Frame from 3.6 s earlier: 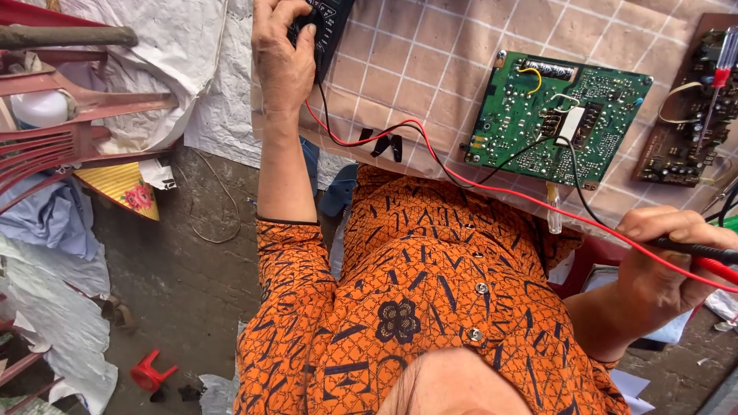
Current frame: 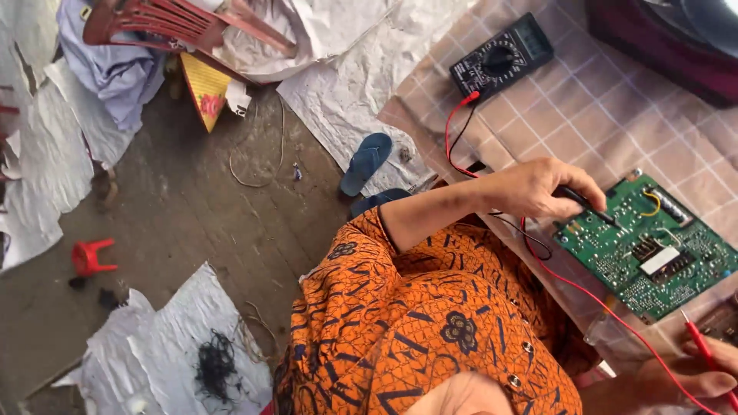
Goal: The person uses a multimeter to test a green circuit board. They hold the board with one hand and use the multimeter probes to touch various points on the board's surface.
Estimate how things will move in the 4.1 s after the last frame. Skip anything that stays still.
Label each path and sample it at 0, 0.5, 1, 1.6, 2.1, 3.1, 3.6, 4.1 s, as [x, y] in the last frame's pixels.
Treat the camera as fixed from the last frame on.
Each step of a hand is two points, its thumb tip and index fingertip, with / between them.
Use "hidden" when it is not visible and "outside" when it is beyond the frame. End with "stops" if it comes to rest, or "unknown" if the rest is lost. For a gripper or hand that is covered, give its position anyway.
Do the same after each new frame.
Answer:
black multimeter probe: [588, 206] [623, 209] [621, 199] [621, 163] [642, 183] [677, 172] [696, 167] [697, 167]
red multimeter probe: [701, 345] [704, 349] [708, 355] [718, 356] [732, 365] hidden hidden outside
left hand: [581, 209]/[603, 208] [604, 212]/[636, 210] [612, 196]/[631, 189] [616, 163]/[629, 151] [629, 184]/[639, 180] [684, 144]/[659, 144] [692, 175]/[706, 161] [677, 171]/[688, 158]

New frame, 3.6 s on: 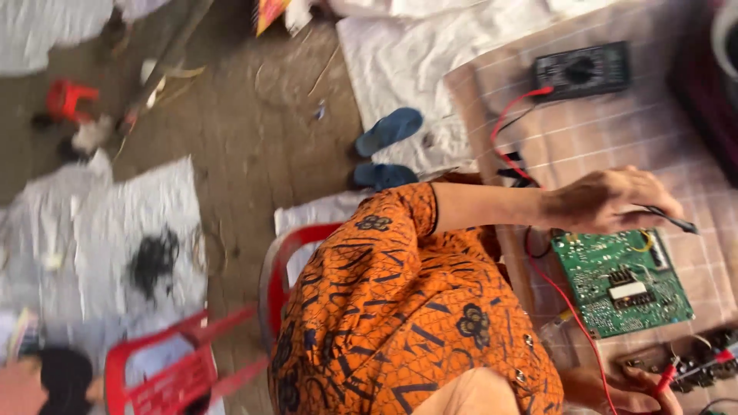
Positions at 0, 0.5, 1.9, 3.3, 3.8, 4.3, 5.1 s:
black multimeter probe: [669, 218] [669, 219] [641, 242] [612, 217] [618, 220] [606, 217] [614, 218]
red multimeter probe: hidden [658, 385] [642, 370] [636, 362] [617, 356] [625, 357] [639, 360]
left hand: [662, 224]/[678, 216] [652, 216]/[665, 210] [644, 245]/[638, 240] [617, 227]/[619, 220] [616, 228]/[640, 215] [614, 228]/[632, 218] [620, 235]/[627, 233]

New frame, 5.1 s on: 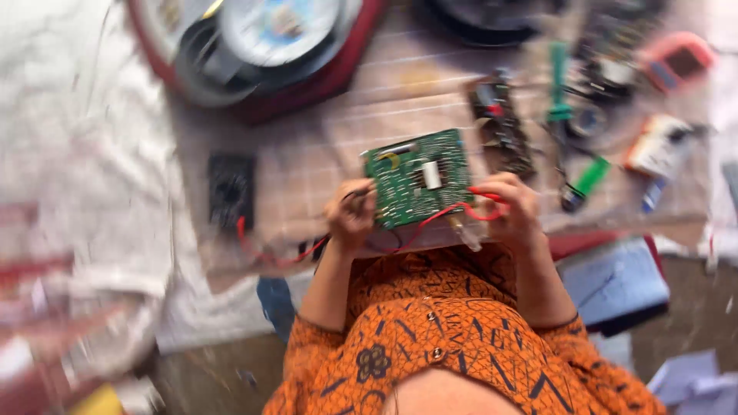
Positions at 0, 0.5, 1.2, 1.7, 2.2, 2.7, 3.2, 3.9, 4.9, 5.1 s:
black multimeter probe: [357, 197] [345, 201] [354, 204] [348, 197] [344, 197] [340, 194] [347, 196] [326, 212] [340, 199] [337, 197]
red multimeter probe: [487, 195] [484, 189] [487, 178] [493, 180] [498, 182] [504, 185] [508, 185] [502, 189] [489, 165] [487, 164]
left hand: [374, 192]/[371, 187] [358, 197]/[350, 194] [363, 197]/[356, 192] [364, 192]/[357, 185] [358, 190]/[356, 182] [362, 185]/[351, 185] [365, 189]/[356, 186] [341, 207]/[330, 207] [344, 198]/[337, 194] [341, 197]/[335, 192]
right hand: [483, 202]/[477, 188] [481, 180]/[484, 178] [491, 181]/[493, 170] unknown

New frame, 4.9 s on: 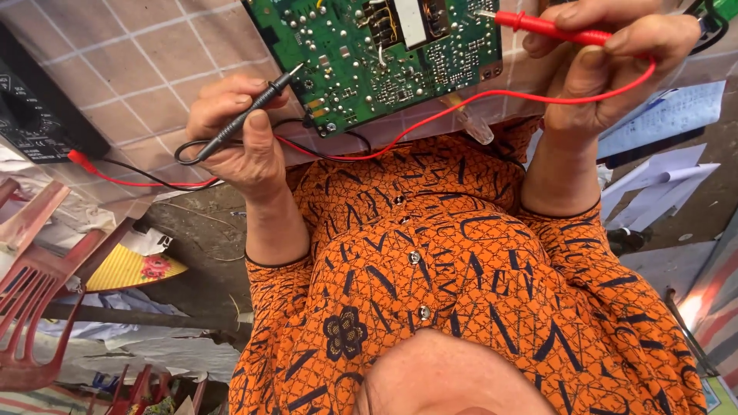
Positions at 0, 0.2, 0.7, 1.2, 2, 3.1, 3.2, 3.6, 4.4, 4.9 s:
black multimeter probe: [250, 112] [243, 108] [238, 105] [245, 104] [247, 108] [215, 129] [221, 126] [228, 103] [254, 90] [258, 95]
red multimeter probe: [556, 30] [550, 28] [552, 24] [540, 42] [523, 43] [523, 61] [523, 60] [540, 54] [555, 38] [562, 42]
left hand: [256, 111]/[242, 99] [251, 109]/[237, 96] [248, 107]/[234, 93] [257, 99]/[247, 90] [177, 199]/[247, 121] [186, 148]/[192, 132] [198, 138]/[203, 124] [212, 115]/[213, 102] [237, 105]/[234, 93] [239, 111]/[237, 101]
right hand: [600, 52]/[621, 47] [596, 53]/[617, 49] [590, 42]/[609, 39] [570, 60]/[595, 50] [563, 71]/[584, 62] [548, 79]/[570, 72] [550, 75]/[574, 59] [560, 75]/[564, 60] [584, 52]/[590, 47] [589, 48]/[599, 55]

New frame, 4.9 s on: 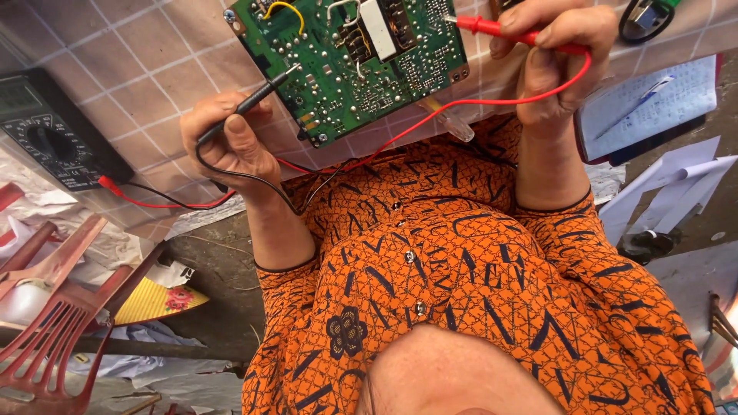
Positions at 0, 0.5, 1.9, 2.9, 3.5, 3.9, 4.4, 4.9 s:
right hand: [538, 36]/[550, 42] [528, 43]/[541, 40] [535, 42]/[548, 39] [527, 49]/[541, 40] [528, 53]/[543, 53] [527, 52]/[541, 50] [525, 52]/[532, 44] [532, 58]/[540, 51]

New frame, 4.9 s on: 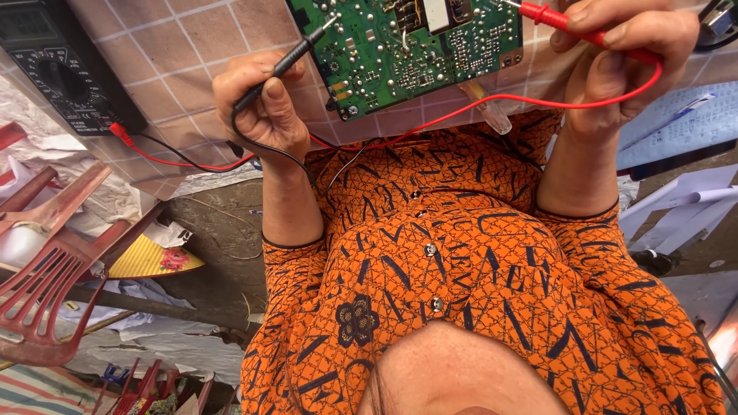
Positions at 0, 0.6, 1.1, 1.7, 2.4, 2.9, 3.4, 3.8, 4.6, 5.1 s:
black multimeter probe: [284, 66] [283, 75] [289, 82] [296, 92] [292, 93] [294, 92] [296, 93] [287, 98] [288, 98] [295, 93]
red multimeter probe: [582, 31] [584, 37] [589, 47] [577, 46] [586, 53] [588, 51] [591, 54] [590, 50] [595, 46] [595, 36]
left hand: [268, 81]/[266, 74] [266, 88]/[266, 82] [277, 97]/[276, 90] [281, 99]/[281, 94] [276, 103]/[276, 99] [280, 102]/[278, 99] [282, 103]/[280, 100] [271, 110]/[267, 107] [273, 108]/[271, 106] [280, 108]/[276, 103]
right hand: [612, 49]/[619, 42] [622, 59]/[629, 43] [623, 52]/[639, 46] [612, 53]/[616, 46] [620, 53]/[633, 49] [627, 52]/[639, 41] [625, 43]/[638, 48] [626, 52]/[638, 50] [632, 43]/[642, 42] [632, 38]/[642, 34]

